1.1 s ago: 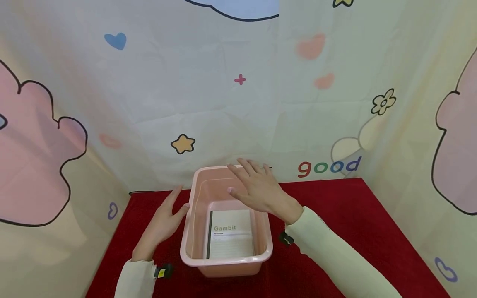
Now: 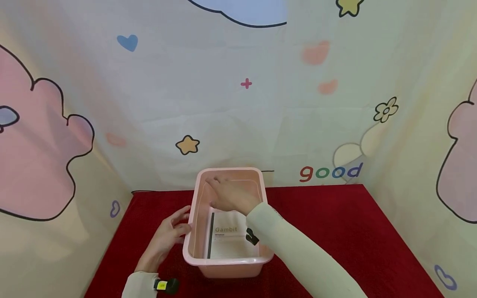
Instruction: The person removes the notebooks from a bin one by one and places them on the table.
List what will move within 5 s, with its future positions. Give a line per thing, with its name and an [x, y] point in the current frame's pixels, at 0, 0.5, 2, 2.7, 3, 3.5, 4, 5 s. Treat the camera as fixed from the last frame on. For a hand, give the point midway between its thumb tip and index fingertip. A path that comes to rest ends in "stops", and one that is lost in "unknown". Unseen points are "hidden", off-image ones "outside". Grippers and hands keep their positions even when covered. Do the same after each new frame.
white Gambit notebook: [231, 236] [231, 236] [231, 236] [231, 235] [231, 235] [234, 232] [238, 218] [246, 200]
right hand: [213, 189] [211, 199] [217, 217] [215, 210] [215, 212] [215, 207] [220, 195] [224, 173]

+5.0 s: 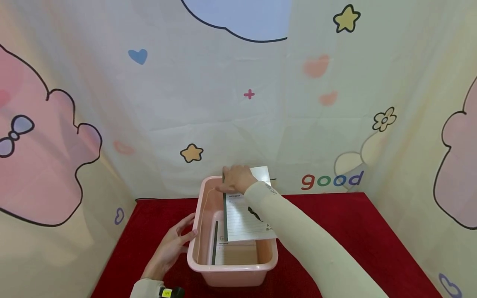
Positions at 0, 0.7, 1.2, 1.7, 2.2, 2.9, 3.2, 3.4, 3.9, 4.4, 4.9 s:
white Gambit notebook: [248, 204] [289, 191] [306, 203] [300, 217] [297, 221] stops
right hand: [227, 179] [262, 162] [282, 174] [277, 189] [274, 193] [272, 188] [275, 190] [278, 190] [280, 186] [262, 180] [237, 178]

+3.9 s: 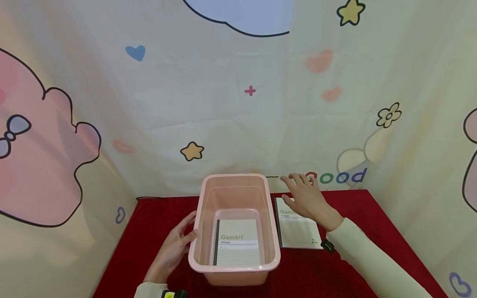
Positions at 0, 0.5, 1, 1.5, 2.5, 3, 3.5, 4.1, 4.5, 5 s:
right hand: [282, 185] [263, 179] [238, 177] [219, 183] [216, 193] [219, 207] [223, 216] stops

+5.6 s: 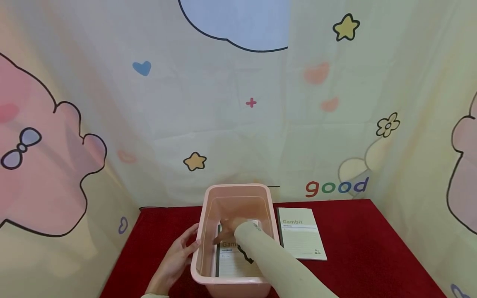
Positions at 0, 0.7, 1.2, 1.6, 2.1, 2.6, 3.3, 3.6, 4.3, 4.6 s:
white Gambit notebook: [238, 251] [239, 246] [242, 243] [243, 237] [241, 229] [238, 213] [250, 187] [270, 182] [330, 191] [345, 204]
right hand: [220, 226] [221, 219] [222, 214] [218, 202] [217, 197] [216, 186] [230, 162] [249, 156] [304, 165] [317, 177]

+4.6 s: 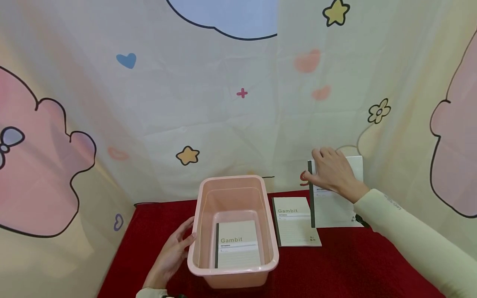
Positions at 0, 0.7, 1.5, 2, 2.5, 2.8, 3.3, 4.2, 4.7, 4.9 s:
white Gambit notebook: [337, 192] [343, 211] [342, 217] [339, 220] stops
right hand: [310, 167] [316, 184] [312, 186] [310, 186] [301, 183] [294, 178] [273, 179] [221, 179] [217, 190] [216, 191]

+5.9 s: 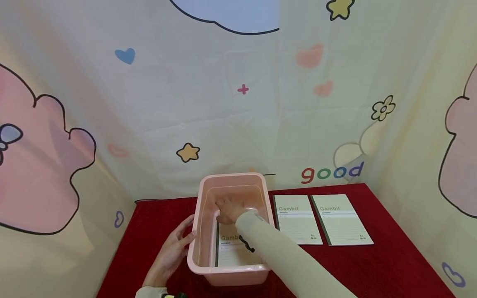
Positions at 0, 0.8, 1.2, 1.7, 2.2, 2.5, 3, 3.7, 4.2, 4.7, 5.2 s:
white Gambit notebook: [238, 243] [238, 243] [238, 243] [238, 243] [237, 241] [236, 240] [237, 239] [240, 228] [240, 208] [247, 184] [279, 178]
right hand: [220, 204] [224, 221] [222, 220] [220, 217] [219, 216] [218, 216] [219, 216] [218, 200] [219, 181] [223, 156] [252, 151]

